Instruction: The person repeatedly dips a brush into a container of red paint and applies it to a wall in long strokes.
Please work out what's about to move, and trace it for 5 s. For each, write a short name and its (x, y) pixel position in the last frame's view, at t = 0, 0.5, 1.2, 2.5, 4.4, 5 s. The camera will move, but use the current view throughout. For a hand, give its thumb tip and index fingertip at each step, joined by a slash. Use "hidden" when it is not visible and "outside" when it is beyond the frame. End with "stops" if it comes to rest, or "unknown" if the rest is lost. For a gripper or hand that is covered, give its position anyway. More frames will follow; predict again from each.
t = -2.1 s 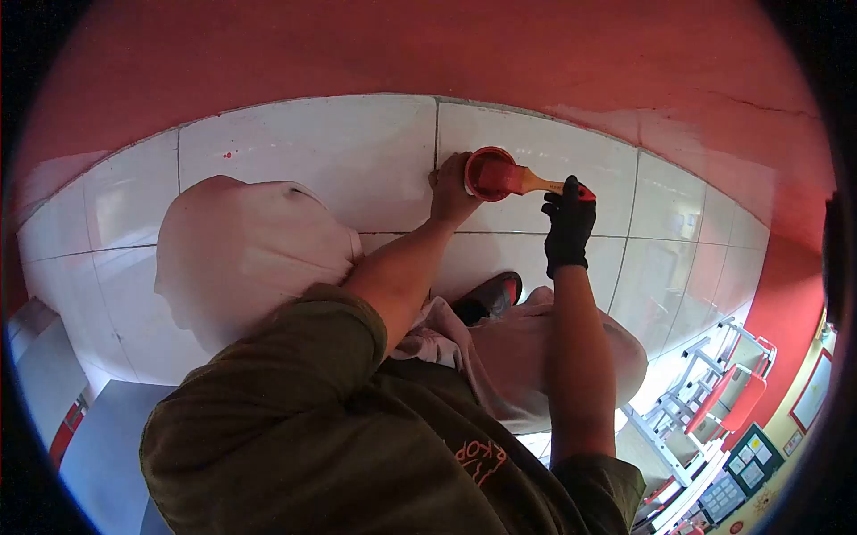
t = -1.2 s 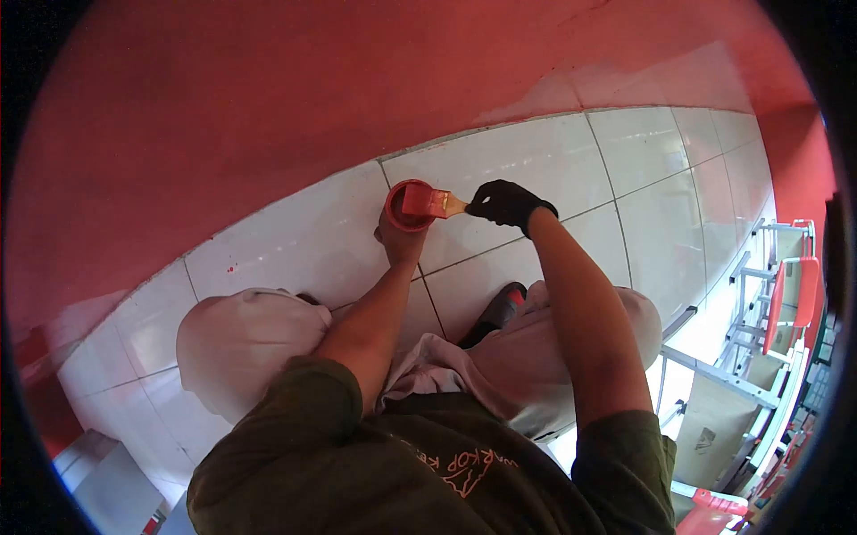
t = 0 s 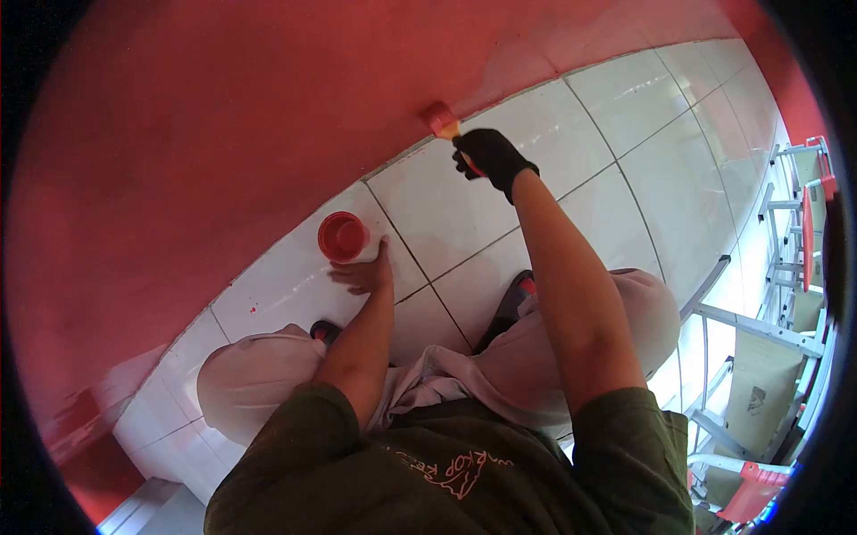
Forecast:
paintbrush with wooden handle and red tip: (453, 134) (487, 141) (454, 148) (469, 160) (439, 169) (438, 156)
left hand: (384, 237)/(330, 261) (441, 246)/(369, 272) (442, 248)/(372, 271) (441, 247)/(370, 274) (407, 269)/(363, 282) (441, 249)/(368, 274)
right hand: (452, 138)/(454, 149) (484, 145)/(480, 150) (454, 154)/(454, 155) (471, 166)/(466, 172) (433, 175)/(432, 180) (438, 162)/(434, 174)

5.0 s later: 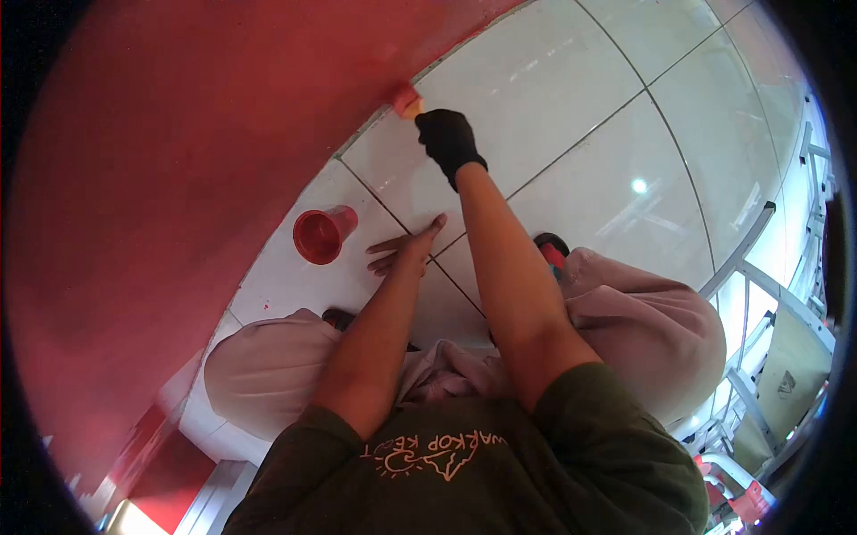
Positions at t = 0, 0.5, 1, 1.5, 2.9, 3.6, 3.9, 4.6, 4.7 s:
paintbrush with wooden handle and red tip: (415, 112) (362, 169) (369, 148) (384, 142) (414, 108) (448, 45) (416, 106) (433, 107) (423, 110)
left hand: (442, 216)/(366, 256) (411, 250)/(372, 259) (415, 267)/(374, 267) (438, 218)/(366, 258) (445, 214)/(368, 257) unknown
right hand: (414, 121)/(415, 134) (367, 168)/(376, 171) (375, 154)/(384, 152) (398, 147)/(394, 146) (429, 122)/(426, 121) (470, 70)/(460, 71) (433, 119)/(426, 121) (443, 113)/(445, 123) (426, 121)/(429, 129)

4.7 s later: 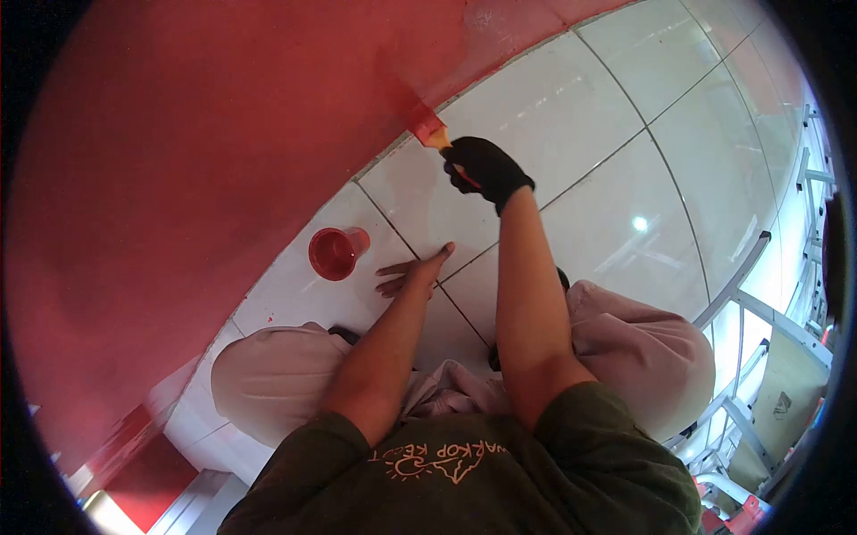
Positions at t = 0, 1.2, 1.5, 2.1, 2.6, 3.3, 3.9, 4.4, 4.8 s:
paintbrush with wooden handle and red tip: (442, 142) (422, 119) (420, 70) (407, 73) (231, 277) (302, 243) (342, 227) (349, 244) (355, 240)
red plastic paint cup: (337, 251) (337, 251) (337, 251) (337, 251) (337, 251) (338, 247) (386, 231) (379, 234) (378, 235)
left hand: (449, 245)/(377, 280) (452, 245)/(377, 278) (450, 242)/(379, 276) (452, 244)/(380, 275) (407, 245)/(362, 273) (371, 230)/(332, 243) (415, 224)/(376, 219) (412, 224)/(372, 220) (406, 223)/(371, 219)
right hand: (444, 153)/(446, 160) (428, 134)/(426, 136) (440, 103)/(429, 103) (432, 86)/(431, 111) (256, 292)/(246, 267) (325, 240)/(316, 218) (345, 207)/(347, 191) (351, 234)/(348, 221) (357, 233)/(356, 219)

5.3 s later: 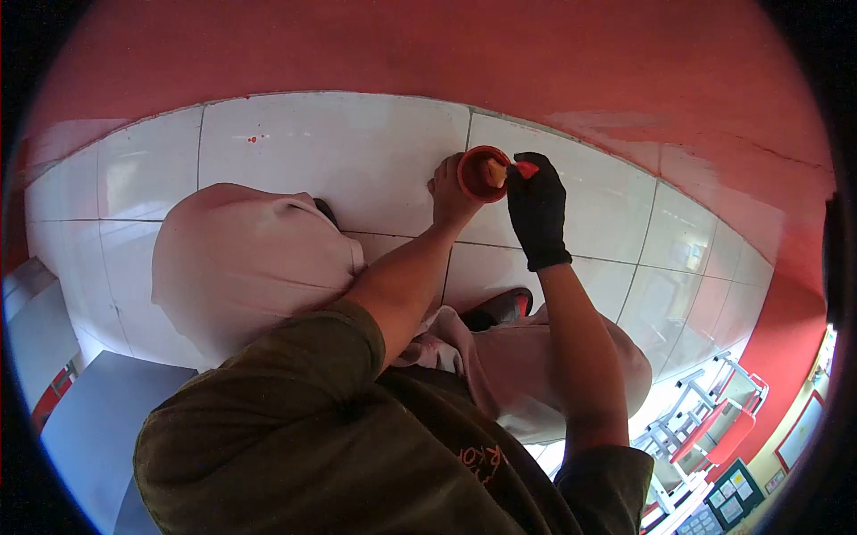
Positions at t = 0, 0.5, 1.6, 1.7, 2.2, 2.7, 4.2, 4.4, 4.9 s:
paintbrush with wooden handle and red tip: (502, 173) (510, 170) (530, 190) (530, 190) (589, 171) (742, 215) (759, 257) (763, 243) (730, 229)
red plastic paint cup: (483, 175) (483, 174) (488, 177) (486, 177) (518, 157) (697, 189) (533, 156) (547, 166) (525, 161)
left hand: (496, 184)/(470, 156) (499, 191)/(469, 154) (498, 196)/(489, 156) (496, 196)/(486, 155) (528, 175)/(521, 138) (668, 203)/(674, 183) (519, 209)/(521, 142) (534, 218)/(533, 150) (509, 212)/(516, 137)
right hand: (514, 170)/(520, 161) (530, 163)/(536, 159) (547, 195)/(540, 184) (549, 193)/(541, 183) (608, 170)/(594, 168) (760, 218)/(742, 211) (765, 264)/(763, 260) (771, 247)/(768, 241) (727, 223)/(730, 226)

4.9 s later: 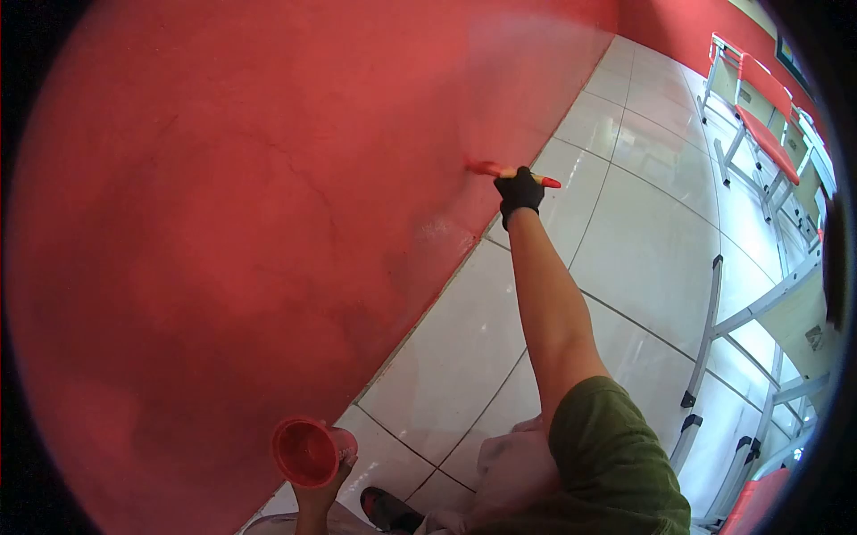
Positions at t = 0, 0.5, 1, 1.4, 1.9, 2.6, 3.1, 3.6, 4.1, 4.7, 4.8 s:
paintbrush with wooden handle and red tip: (510, 174) (504, 106) (516, 24) (526, 53) (515, 189) (505, 129) (510, 179) (509, 169) (503, 193) (491, 136) (508, 213)
red plastic paint cup: (313, 451) (321, 447) (325, 441) (325, 439) (323, 450) (324, 454) (327, 453) (354, 447) stops
left hand: (349, 466)/(314, 439) (361, 457)/(322, 427) (366, 453)/(327, 420) (366, 449)/(327, 418) (365, 459)/(325, 428) (365, 463)/(323, 430) (372, 462)/(326, 425) (401, 462)/(353, 416) unknown
right hand: (502, 180)/(508, 173) (481, 118)/(494, 100) (517, 29)/(518, 32) (503, 65)/(521, 65) (506, 186)/(514, 188) (510, 118)/(504, 119) (501, 182)/(512, 186) (514, 161)/(511, 164) (507, 182)/(504, 186) (489, 140)/(486, 141) (500, 208)/(500, 209)

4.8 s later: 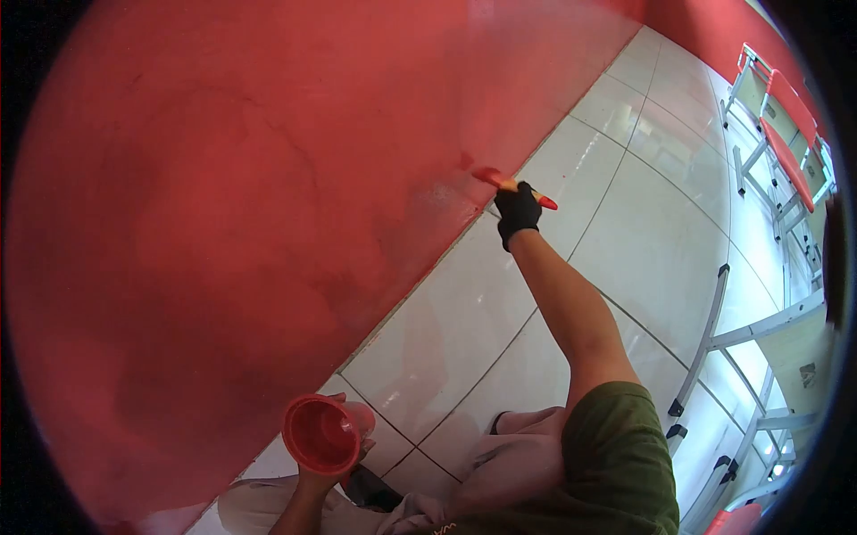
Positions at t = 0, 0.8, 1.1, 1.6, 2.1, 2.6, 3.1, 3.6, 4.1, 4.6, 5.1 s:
paintbrush with wooden handle and red tip: (514, 187) (498, 158) (503, 129) (508, 71) (302, 382) (298, 414) (294, 415) (313, 357) (225, 333) (287, 332) (483, 220)
red plastic paint cup: (327, 432) (329, 432) (329, 432) (327, 438) (330, 413) (325, 415) (324, 417) (313, 421) (269, 415) (283, 413) (294, 406)
left hand: (375, 450)/(329, 402) (376, 451)/(332, 401) (375, 453)/(332, 402) (374, 466)/(333, 404) (362, 437)/(310, 390) (355, 443)/(304, 394) (353, 444)/(304, 397) (344, 444)/(292, 398) (315, 424)/(281, 393) (320, 414)/(281, 382) (332, 415)/(299, 384)
right hand: (506, 181)/(506, 182) (492, 158)/(494, 157) (492, 145)/(497, 143) (486, 95)/(502, 77) (296, 368)/(294, 342) (301, 417)/(285, 404) (296, 416)/(282, 407) (295, 331)/(300, 330) (216, 324)/(229, 327) (289, 301)/(289, 309) (493, 216)/(484, 214)

